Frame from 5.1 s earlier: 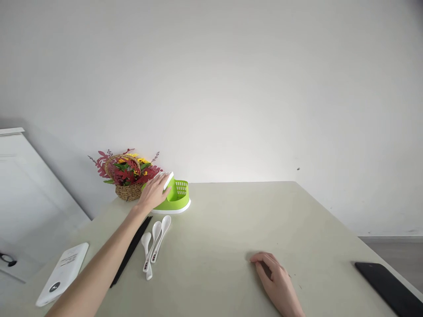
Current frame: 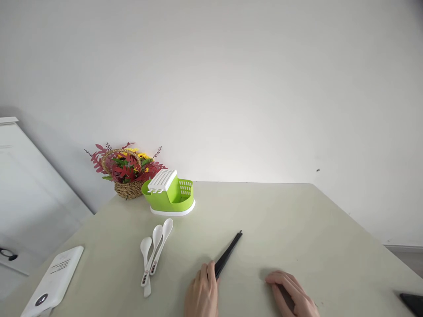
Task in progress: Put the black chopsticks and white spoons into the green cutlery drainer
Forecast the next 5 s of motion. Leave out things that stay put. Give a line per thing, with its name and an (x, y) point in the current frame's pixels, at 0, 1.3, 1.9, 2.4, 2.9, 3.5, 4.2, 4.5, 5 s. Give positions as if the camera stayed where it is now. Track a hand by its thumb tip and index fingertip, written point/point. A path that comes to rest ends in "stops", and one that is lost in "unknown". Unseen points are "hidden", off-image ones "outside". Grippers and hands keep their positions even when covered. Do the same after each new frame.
green cutlery drainer: (169, 195) (169, 195) (169, 195) (169, 195) (169, 195) (169, 195) (183, 195) (217, 194) (242, 195)
pair of black chopsticks: (223, 258) (215, 266) stops
pair of black chopsticks: (224, 259) (222, 276) stops
pair of black chopsticks: (225, 260) (228, 284) stops
white spoon: (146, 255) (149, 245) (163, 237) (262, 274) (266, 281) (260, 293) stops
white spoon: (154, 248) (158, 241) (167, 234) (270, 271) (275, 278) (273, 288) stops
white spoon: (163, 242) (166, 236) (171, 230) (276, 268) (281, 275) (284, 307) stops
left hand: (209, 278)/(214, 266) (161, 248)/(148, 261) (167, 246)/(165, 254) (255, 289)/(258, 286) (258, 292)/(257, 284) (240, 252)/(226, 224) (189, 193)/(181, 181) (232, 198)/(227, 184) (262, 203)/(259, 185)

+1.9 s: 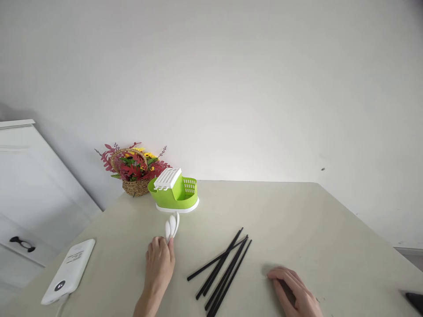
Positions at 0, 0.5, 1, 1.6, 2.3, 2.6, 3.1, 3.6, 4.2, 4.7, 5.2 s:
green cutlery drainer: (174, 193) (174, 193) (174, 193) (174, 193) (187, 192) (219, 191) (244, 192) stops
white spoon: (168, 232) (263, 268) (268, 276) (261, 286) stops
white spoon: (172, 229) (271, 265) (276, 273) (274, 282) stops
white spoon: (176, 225) (277, 262) (282, 270) (285, 300) stops
left hand: (172, 240)/(170, 248) (257, 282)/(259, 280) (260, 287)/(259, 279) (241, 246)/(228, 219) (193, 190)/(185, 178) (234, 195)/(230, 181) (264, 200)/(261, 183) (207, 208)/(206, 204) (203, 219)/(202, 226) (205, 222)/(204, 229) (207, 224)/(205, 230)

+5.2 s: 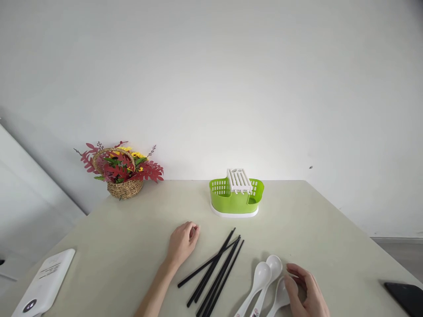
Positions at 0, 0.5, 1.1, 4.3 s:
left hand: (199, 227)/(197, 233) (208, 236)/(204, 240) (219, 262)/(210, 247) (199, 246)/(204, 247)
right hand: (286, 272)/(288, 269) (286, 272)/(287, 268) (286, 273)/(287, 269) (265, 263)/(257, 249)

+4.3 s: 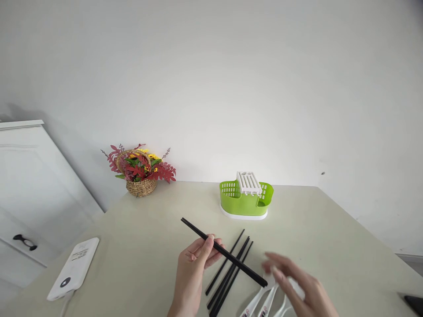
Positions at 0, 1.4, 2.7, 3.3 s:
green cutlery drainer: (246, 198) (250, 210) stops
pair of black chopsticks: (225, 253) (229, 184) (239, 188) (239, 188)
left hand: (213, 237)/(217, 240) (234, 177)/(233, 178) (228, 225)/(227, 228) (228, 261)/(228, 258)
right hand: (274, 259)/(267, 246) (277, 237)/(272, 218) (294, 245)/(292, 241) (294, 245)/(292, 242)

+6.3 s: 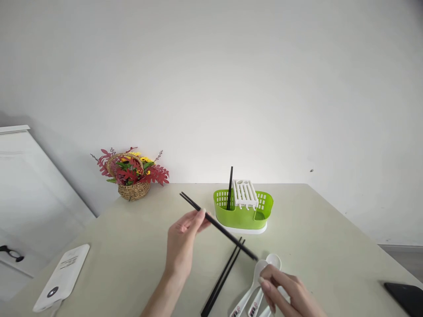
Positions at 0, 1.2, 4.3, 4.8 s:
pair of black chopsticks: (219, 226) (226, 187) stops
pair of black chopsticks: (223, 277) (223, 277) (217, 257) (211, 177)
left hand: (203, 210)/(205, 212) (227, 182)/(224, 181) (201, 232)/(204, 238) (208, 169)/(207, 169)
right hand: (267, 277)/(272, 297) (301, 250)/(304, 265) unknown

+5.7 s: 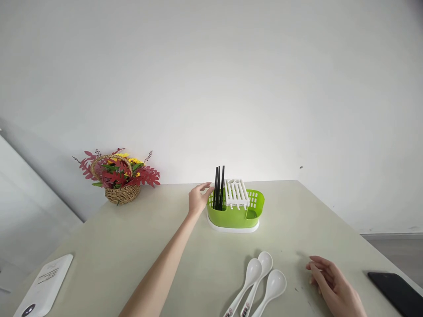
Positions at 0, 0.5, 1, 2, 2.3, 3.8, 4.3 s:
white spoon: (245, 284) (245, 284) (250, 279) (192, 190) (205, 190) (212, 193) (212, 193)
left hand: (213, 186)/(212, 185) (214, 235)/(214, 233) (252, 268)/(249, 269) (183, 179)/(181, 177) (200, 182)/(200, 181) (261, 256)/(265, 247) (259, 262)/(266, 253)

